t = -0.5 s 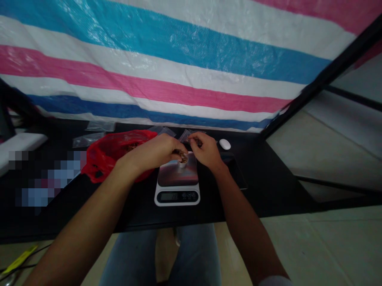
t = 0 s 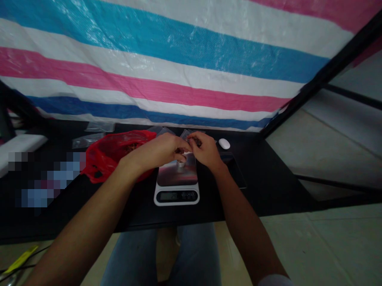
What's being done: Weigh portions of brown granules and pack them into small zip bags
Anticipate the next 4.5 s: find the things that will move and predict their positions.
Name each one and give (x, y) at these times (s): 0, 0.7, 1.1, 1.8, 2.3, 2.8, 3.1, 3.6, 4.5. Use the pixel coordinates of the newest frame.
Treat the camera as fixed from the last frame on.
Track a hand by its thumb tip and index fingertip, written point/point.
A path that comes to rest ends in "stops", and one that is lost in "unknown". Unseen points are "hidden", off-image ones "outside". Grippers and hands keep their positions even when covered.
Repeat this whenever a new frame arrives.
left hand: (185, 159)/(191, 158) (142, 166)/(151, 162) (144, 163)/(150, 163) (164, 157)/(170, 157) (181, 156)/(188, 160) (182, 158)/(191, 159) (181, 158)/(190, 158) (184, 157)/(193, 157) (186, 153)/(193, 154)
right hand: (191, 140)/(186, 141) (190, 142)/(185, 141) (190, 143)/(184, 142) (190, 142)/(185, 142) (190, 143)/(185, 142) (190, 142)/(184, 142) (190, 142)/(184, 143) (190, 142)/(184, 144) (188, 150)/(187, 151)

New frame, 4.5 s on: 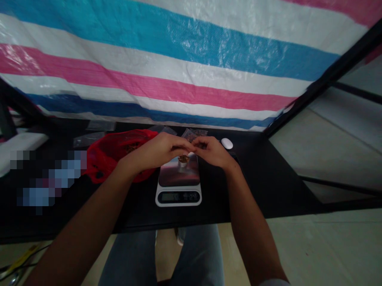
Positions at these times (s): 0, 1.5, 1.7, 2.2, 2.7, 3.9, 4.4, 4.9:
left hand: (189, 153)/(195, 154) (181, 149)/(180, 143) (179, 143)/(176, 137) (182, 136)/(177, 131) (185, 138)/(180, 134) (186, 157)/(191, 157) (181, 153)/(186, 152) (165, 170)/(168, 172)
right hand: (190, 149)/(189, 151) (192, 151)/(192, 149) (185, 156)/(186, 155) (176, 149)/(182, 138) (183, 146)/(179, 143) (195, 137)/(197, 149) stops

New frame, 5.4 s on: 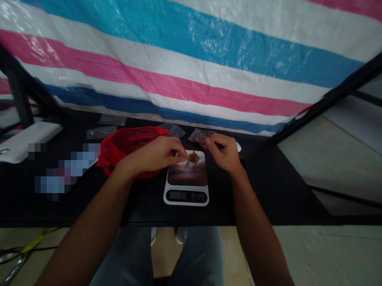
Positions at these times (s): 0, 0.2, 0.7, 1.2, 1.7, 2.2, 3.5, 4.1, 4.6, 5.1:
small white measuring cup: (192, 160) (192, 160) (192, 160) (192, 160) (192, 160) (192, 160) (198, 154) (193, 142) (192, 154) (190, 158)
small clear zip bag: (176, 133) (176, 133) (176, 133) (182, 132) (180, 135) (175, 154) (183, 153) (178, 144) (173, 137) (178, 129)
left hand: (185, 159)/(187, 162) (191, 158)/(194, 161) (179, 136)/(186, 132) (182, 137)/(181, 125) (179, 138)/(190, 128) (181, 159)/(187, 148) (189, 162)/(192, 141) (188, 152)/(188, 131) (178, 132)/(177, 133) (182, 130)/(181, 120)
right hand: (204, 139)/(208, 152) (204, 139)/(207, 152) (206, 138)/(207, 151) (205, 139)/(208, 151) (204, 148)/(202, 147) (196, 169)/(193, 156) (193, 157)/(189, 147) (194, 149)/(191, 135) (194, 158)/(188, 147) (193, 148)/(191, 141)

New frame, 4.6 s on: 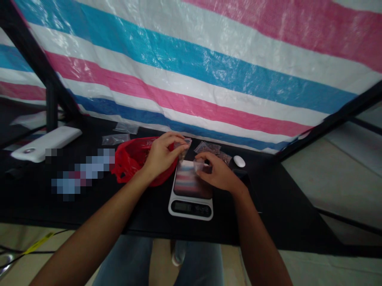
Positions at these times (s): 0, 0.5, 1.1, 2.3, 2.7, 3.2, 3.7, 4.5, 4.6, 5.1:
small clear zip bag: (184, 149) (187, 141) (193, 155) stops
left hand: (187, 144)/(187, 145) (191, 142)/(190, 133) (155, 162)/(157, 154) (196, 163)/(200, 166) (198, 168)/(203, 170) (205, 163)/(210, 167) (173, 163)/(174, 164) (162, 171)/(170, 169) (164, 170)/(170, 171) (161, 167)/(167, 170)
right hand: (200, 170)/(195, 158) (199, 159)/(198, 153) (205, 154)/(202, 157) (205, 155)/(202, 158) (206, 155)/(203, 159) (206, 156)/(202, 159) (196, 163)/(192, 162) (199, 160)/(194, 159) stops

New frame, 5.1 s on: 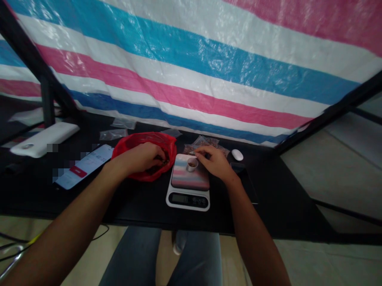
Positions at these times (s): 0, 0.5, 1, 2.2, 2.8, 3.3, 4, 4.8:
left hand: (159, 161)/(165, 165) (166, 154)/(170, 156) (194, 162)/(195, 167) (158, 162)/(165, 162) (160, 162)/(166, 164) (157, 160)/(161, 161) (150, 162)/(155, 156) (158, 161)/(162, 163)
right hand: (197, 154)/(193, 154) (198, 153)/(194, 153) (200, 152)/(194, 153) (199, 153)/(193, 153) (194, 158)/(191, 158) (197, 155)/(193, 155) (197, 154)/(193, 155) (216, 138)/(212, 144)

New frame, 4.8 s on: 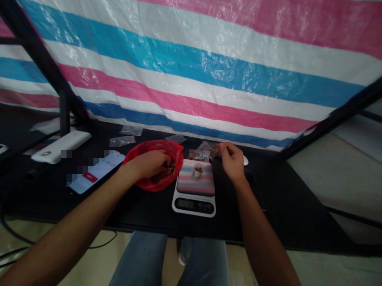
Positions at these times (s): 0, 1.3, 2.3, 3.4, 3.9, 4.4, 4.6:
left hand: (164, 166)/(168, 168) (205, 168)/(207, 170) (180, 155)/(184, 156) unknown
right hand: (220, 143)/(216, 149) (236, 137)/(228, 145) (205, 169)/(203, 171) (206, 157)/(202, 160) stops

